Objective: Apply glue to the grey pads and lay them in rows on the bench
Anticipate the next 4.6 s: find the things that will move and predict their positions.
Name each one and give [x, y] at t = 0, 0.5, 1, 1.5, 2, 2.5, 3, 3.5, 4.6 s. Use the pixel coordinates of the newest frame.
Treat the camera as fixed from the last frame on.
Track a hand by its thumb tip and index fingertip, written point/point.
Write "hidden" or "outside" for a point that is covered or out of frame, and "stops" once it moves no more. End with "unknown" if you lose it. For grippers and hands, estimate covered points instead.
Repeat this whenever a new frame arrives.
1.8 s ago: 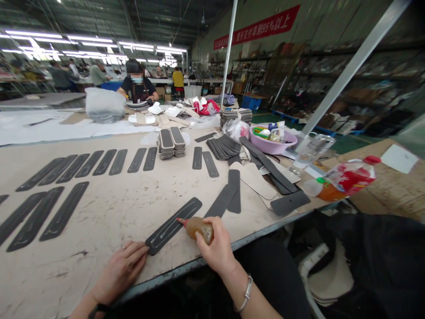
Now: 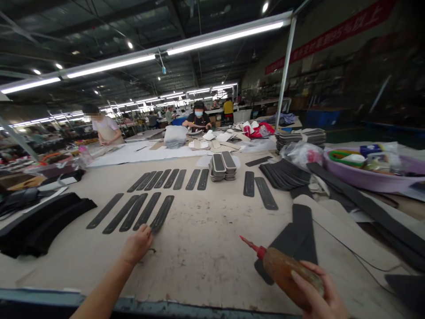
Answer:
glue bottle with red nozzle: [288, 274] [290, 275] [340, 276] [334, 279] [271, 275] [236, 274] [266, 259] [260, 267] [272, 264]
grey oblong pad: [283, 247] [283, 247] [283, 247] [290, 254] [235, 246] stops
right hand: [294, 270]/[302, 265] [298, 272]/[307, 267] [370, 287]/[373, 284] [361, 287]/[363, 284] [278, 279]/[288, 270] [241, 286]/[244, 269] [269, 268]/[273, 255] [265, 270]/[273, 260] [275, 274]/[281, 261]

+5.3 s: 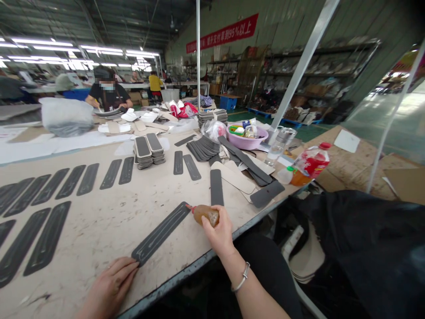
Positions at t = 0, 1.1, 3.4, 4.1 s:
glue bottle with red nozzle: [205, 215] [206, 229] [243, 215] [173, 261]
grey oblong pad: [161, 233] [86, 210] [79, 226] [79, 226]
grey oblong pad: [216, 188] [216, 188] hidden [163, 240]
left hand: [134, 271]/[140, 268] [32, 221]/[42, 220] unknown
right hand: [206, 219]/[211, 211] [204, 225]/[213, 218] [253, 212]/[257, 209] [177, 267]/[181, 249]

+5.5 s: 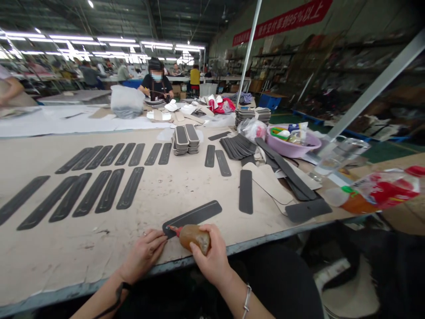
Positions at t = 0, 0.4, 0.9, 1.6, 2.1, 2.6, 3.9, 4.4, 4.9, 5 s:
glue bottle with red nozzle: [193, 238] [202, 243] [233, 224] [239, 216] [237, 224] [240, 224] [257, 221] [284, 220] [279, 219] [278, 220]
grey oblong pad: [192, 218] [192, 218] [192, 218] [192, 218] [192, 218] [174, 175] [148, 185] stops
left hand: [164, 241]/[170, 240] [164, 241]/[170, 239] [166, 240]/[169, 236] [165, 240]/[169, 236] [163, 240]/[169, 236] [142, 161]/[144, 165] [168, 196]/[167, 198] [245, 203]/[248, 208] [238, 207]/[242, 210] unknown
right hand: [198, 244]/[201, 231] [208, 250]/[209, 237] [234, 229]/[238, 220] [240, 219]/[246, 213] [239, 226]/[244, 218] [247, 223]/[251, 217] [268, 224]/[270, 218] [302, 222]/[301, 221] [297, 221]/[296, 220] [294, 221]/[294, 220]

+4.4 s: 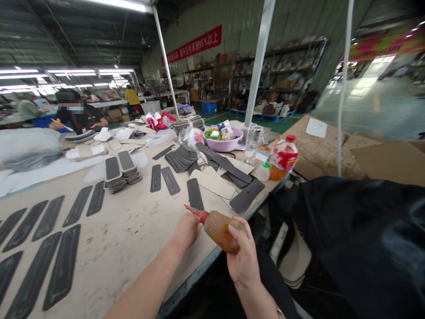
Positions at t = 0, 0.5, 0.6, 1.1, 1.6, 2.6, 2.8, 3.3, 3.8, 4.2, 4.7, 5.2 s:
glue bottle with red nozzle: [221, 229] [218, 231] [217, 232] [209, 239] [156, 290] [178, 250] [155, 285] [147, 312] [177, 254] [163, 269] [171, 260] [182, 245]
grey oblong pad: [195, 196] [195, 203] [193, 205] [176, 222] [137, 277] [133, 277] stops
left hand: [197, 221]/[202, 224] [192, 229]/[197, 230] unknown
right hand: [232, 226]/[236, 221] [229, 227]/[233, 222] [227, 228]/[231, 223] [216, 234]/[222, 227] [161, 297]/[165, 274] [180, 254]/[183, 241] [160, 290]/[163, 269] [155, 318]/[152, 296] [181, 259]/[182, 247] [170, 274]/[168, 260] [176, 262]/[178, 248] [184, 246]/[188, 235]

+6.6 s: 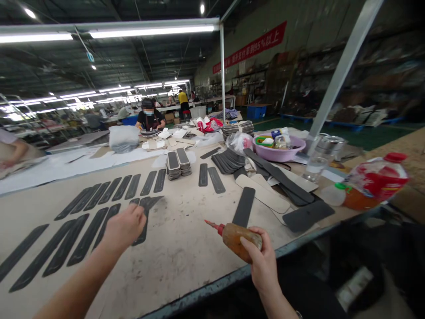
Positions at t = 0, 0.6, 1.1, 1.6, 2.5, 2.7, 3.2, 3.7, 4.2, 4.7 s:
glue bottle with red nozzle: [239, 241] [244, 243] [264, 237] [266, 242] [262, 242] [262, 243] [261, 240] [261, 241] [282, 234] [270, 238]
grey oblong pad: [149, 205] [161, 216] [173, 207] [173, 209] [166, 209] [169, 208] [195, 192] stops
grey oblong pad: [244, 207] [244, 207] [244, 207] [244, 207] [244, 207] [244, 207] [244, 207] [244, 207] [244, 207] [228, 222]
left hand: [143, 211]/[140, 215] [158, 239]/[159, 242] [175, 221]/[172, 229] [170, 232]/[172, 236] [169, 226]/[171, 232] [172, 226]/[174, 230] [193, 209]/[194, 212] [194, 206]/[197, 205] [233, 226]/[232, 225] unknown
right hand: [244, 237]/[251, 232] [250, 241]/[257, 234] [277, 237]/[282, 232] [276, 238]/[281, 234] [271, 238]/[275, 234] [271, 239]/[275, 234] [269, 238]/[273, 233] [270, 238]/[274, 233] [298, 236]/[298, 234] [285, 236]/[287, 234]

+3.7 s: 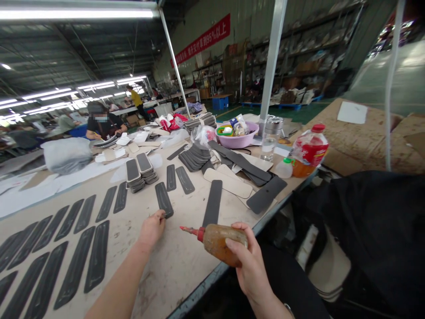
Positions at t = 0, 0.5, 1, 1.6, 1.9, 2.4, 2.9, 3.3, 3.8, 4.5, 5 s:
glue bottle with red nozzle: [222, 244] [243, 228] [232, 236] [180, 284] [165, 298] [183, 272] [208, 244] [172, 292] [170, 305] [189, 272] [207, 250]
grey oblong pad: [212, 204] [212, 204] [198, 226] [171, 266] [165, 266] stops
left hand: [162, 219]/[166, 216] [203, 230]/[204, 228] unknown
right hand: [229, 239]/[235, 230] [255, 226]/[256, 222] [243, 231]/[247, 226] [183, 290]/[188, 267] [170, 307]/[170, 286] [189, 277]/[188, 264] [210, 247]/[214, 236] [179, 296]/[180, 277] [179, 309]/[176, 291] [196, 277]/[196, 263] [211, 253]/[213, 241]

